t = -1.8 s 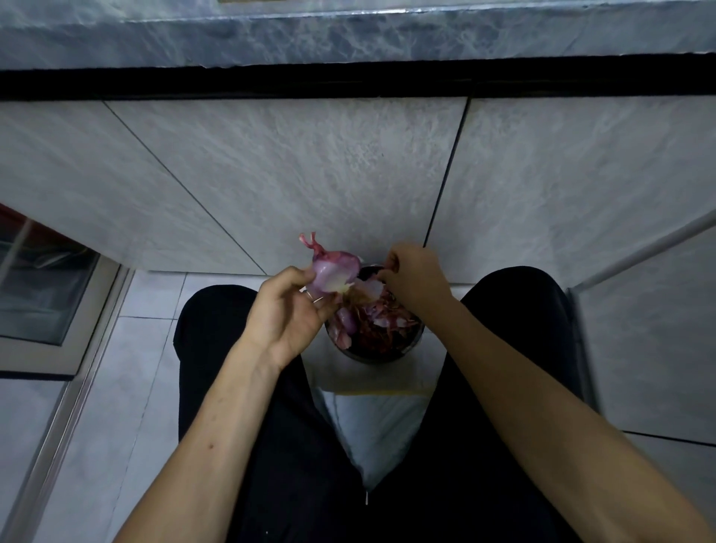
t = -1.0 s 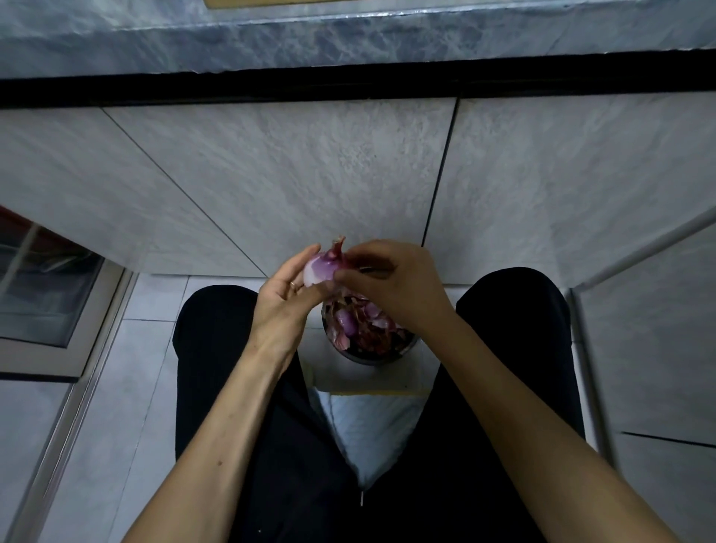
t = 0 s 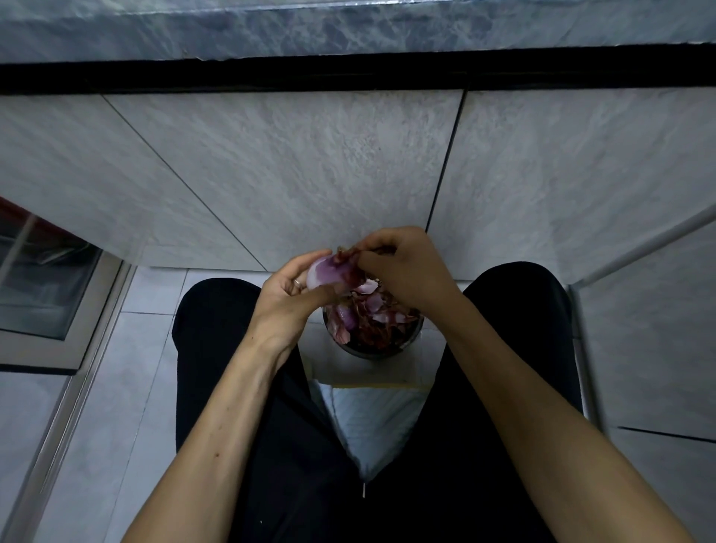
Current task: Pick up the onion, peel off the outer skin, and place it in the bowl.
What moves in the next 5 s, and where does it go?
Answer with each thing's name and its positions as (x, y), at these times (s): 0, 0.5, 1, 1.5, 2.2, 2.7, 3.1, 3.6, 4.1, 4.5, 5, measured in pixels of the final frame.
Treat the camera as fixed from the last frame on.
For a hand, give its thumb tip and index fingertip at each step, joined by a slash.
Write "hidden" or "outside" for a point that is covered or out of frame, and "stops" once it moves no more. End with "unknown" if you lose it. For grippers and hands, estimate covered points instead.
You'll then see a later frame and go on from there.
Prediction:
peeled purple onion: (332, 272) (326, 263) (329, 269) (323, 259) (330, 263) (334, 264) (340, 272) (338, 268) (343, 274) stops
left hand: (344, 291)/(333, 254) (334, 278)/(321, 249) (344, 290)/(322, 249) (334, 267)/(315, 252) (331, 274)/(325, 259) (343, 283)/(325, 254) (352, 297)/(336, 256) (353, 288)/(333, 256) (351, 299)/(340, 259) stops
right hand: (358, 257)/(348, 254) (345, 257)/(347, 252) (352, 271)/(357, 276) (373, 268)/(386, 278) (382, 266)/(394, 269) (349, 257)/(355, 247) (359, 273)/(358, 267) (370, 264)/(362, 264) (357, 259)/(361, 259) (358, 257)/(355, 259) (360, 258)/(360, 263)

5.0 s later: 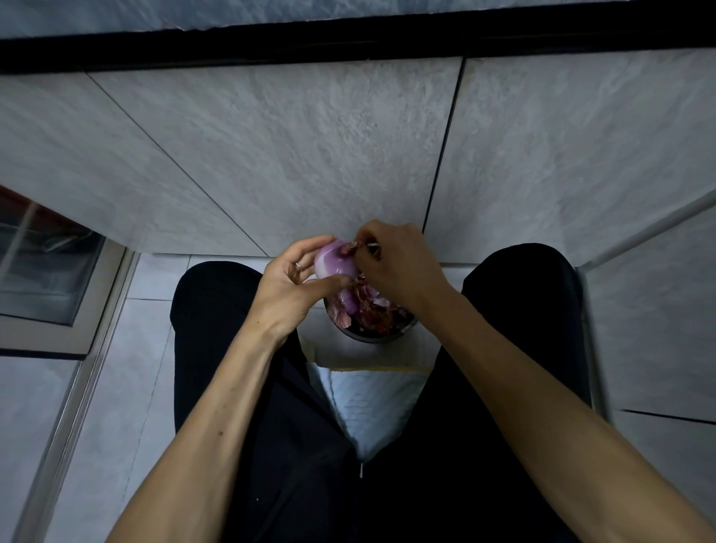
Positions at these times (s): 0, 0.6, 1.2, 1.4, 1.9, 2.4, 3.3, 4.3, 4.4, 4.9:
peeled purple onion: (335, 260) (324, 247) (326, 259) (324, 259) (327, 264) (336, 271) (323, 255) stops
left hand: (349, 284)/(335, 242) (339, 276)/(321, 232) (344, 292)/(329, 237) (338, 294)/(331, 238) (343, 291)/(340, 250) (337, 304)/(343, 251) (320, 257)/(329, 251) (346, 272)/(316, 229) (345, 272)/(317, 228) (352, 283)/(326, 235)
right hand: (356, 240)/(356, 245) (349, 233)/(348, 232) (348, 260)/(351, 254) (351, 258)/(357, 263) (348, 253)/(344, 246) (369, 220)/(362, 226) (370, 247)/(394, 264) (355, 246)/(361, 255) (356, 246)/(362, 254) (353, 242)/(361, 249)

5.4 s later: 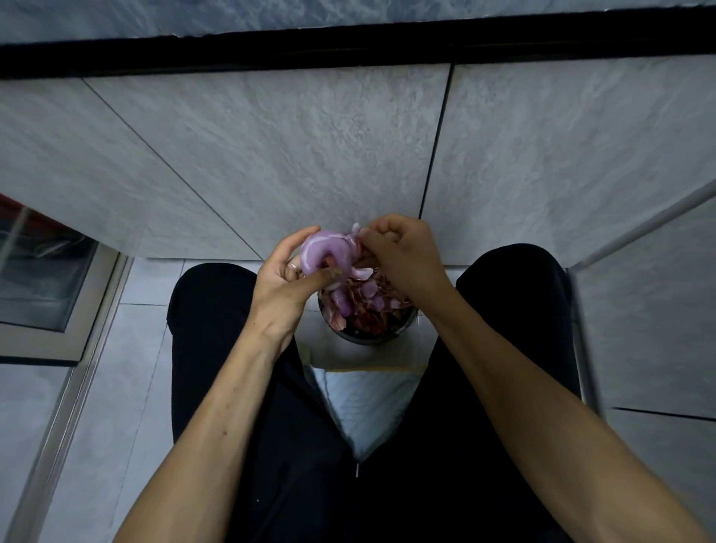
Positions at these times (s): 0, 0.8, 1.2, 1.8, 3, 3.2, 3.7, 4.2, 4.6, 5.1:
peeled purple onion: (328, 254) (322, 255) (314, 253) (325, 256) (312, 264) (313, 267) (321, 271) (322, 271) (323, 268) (317, 259)
left hand: (344, 279)/(324, 234) (342, 278)/(322, 235) (316, 259)/(326, 233) (324, 265)/(332, 249) (313, 253)/(322, 257) (312, 251)/(323, 263) (322, 250)/(333, 265) (325, 258)/(332, 268) (324, 254)/(334, 263) (321, 248)/(329, 259)
right hand: (355, 228)/(363, 246) (371, 232)/(364, 243) (392, 251)/(395, 268) (345, 256)/(345, 252) (360, 259)/(378, 263) (367, 257)/(361, 255) (324, 271)/(333, 263) (338, 259)/(341, 272) (345, 251)/(336, 255) (337, 256)/(339, 275)

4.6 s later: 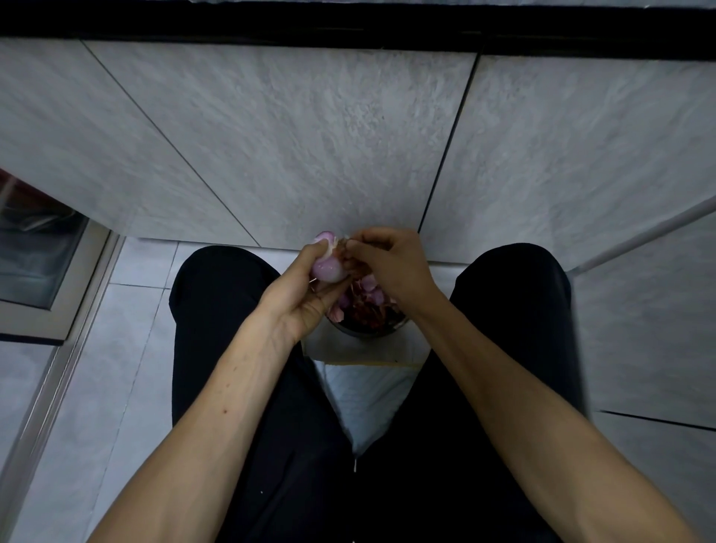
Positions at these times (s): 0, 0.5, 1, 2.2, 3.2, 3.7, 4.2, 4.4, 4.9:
peeled purple onion: (329, 259) (323, 250) (325, 248) (325, 247) (330, 245) (335, 248) (318, 249) (318, 252) (322, 256)
left hand: (330, 244)/(340, 254) (328, 238)/(335, 250) (325, 242)/(335, 251) (335, 243)/(332, 261) (323, 237)/(338, 243) (325, 234)/(339, 242) (314, 237)/(322, 247) (315, 240)/(324, 248) (319, 245)/(328, 253)
right hand: (353, 243)/(344, 246) (344, 247)/(345, 267) (344, 252)/(350, 266) (344, 257)/(355, 269) (351, 239)/(355, 243) (363, 239)/(368, 241) (370, 255)/(381, 259) (368, 259)/(388, 255) (382, 270)/(386, 270)

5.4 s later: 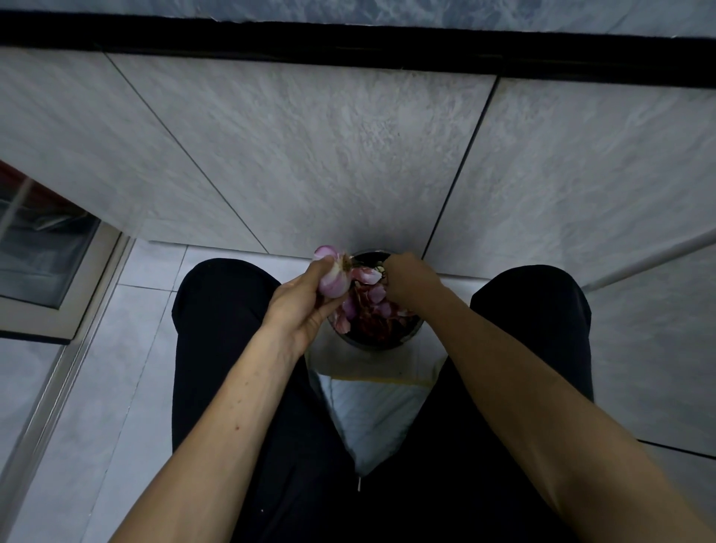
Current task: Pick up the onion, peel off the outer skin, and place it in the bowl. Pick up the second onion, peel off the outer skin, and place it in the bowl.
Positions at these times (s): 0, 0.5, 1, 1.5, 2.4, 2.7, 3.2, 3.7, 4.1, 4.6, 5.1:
peeled purple onion: (332, 272) (285, 233) outside outside outside outside outside hidden hidden hidden hidden
red onion with green sprout: hidden hidden outside outside outside (329, 167) (346, 249) (364, 260) (346, 250) (346, 250) (356, 251)
left hand: (332, 261)/(340, 269) (283, 235)/(291, 218) outside outside outside (314, 151)/(330, 146) (336, 232)/(346, 234) (353, 247)/(363, 248) (333, 239)/(343, 235) (332, 235)/(343, 238) (359, 261)/(341, 221)
right hand: (388, 288)/(394, 287) (375, 231)/(366, 232) outside outside outside (313, 204)/(345, 126) (364, 230)/(363, 226) (397, 239)/(397, 246) (392, 259)/(403, 275) (384, 243)/(378, 243) (382, 245)/(374, 241)

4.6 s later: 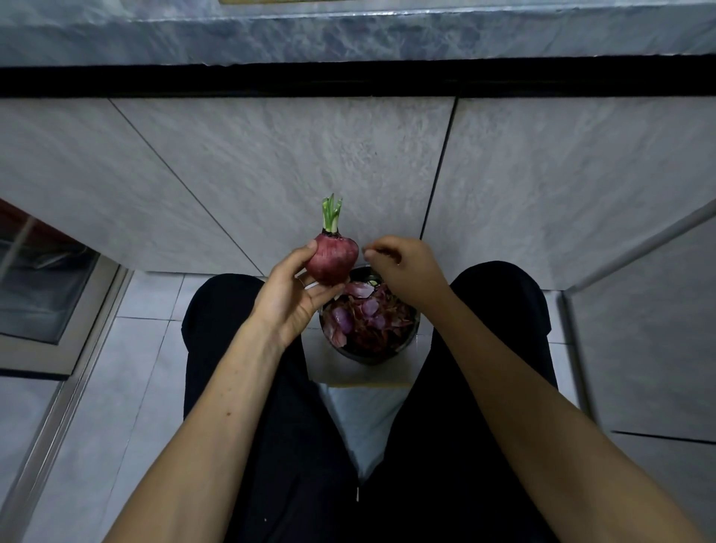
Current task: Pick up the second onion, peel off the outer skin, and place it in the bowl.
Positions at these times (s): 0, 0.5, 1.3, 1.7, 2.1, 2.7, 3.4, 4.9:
red onion with green sprout: (332, 257) (341, 258) (341, 247) (340, 261) (347, 269) (363, 281) (353, 275) (324, 272)
left hand: (319, 246)/(330, 248) (346, 268)/(327, 233) (348, 277)/(330, 235) (351, 275)/(332, 235) (362, 297)/(345, 243) (372, 303)/(366, 251) (342, 260)/(356, 263) (322, 260)/(325, 259)
right hand: (369, 252)/(364, 252) (366, 253)/(359, 249) (376, 247)/(373, 247) (374, 246)/(372, 235) (368, 238)/(397, 274) (386, 264)/(377, 273) (372, 232)/(393, 264) (383, 277)/(389, 289)

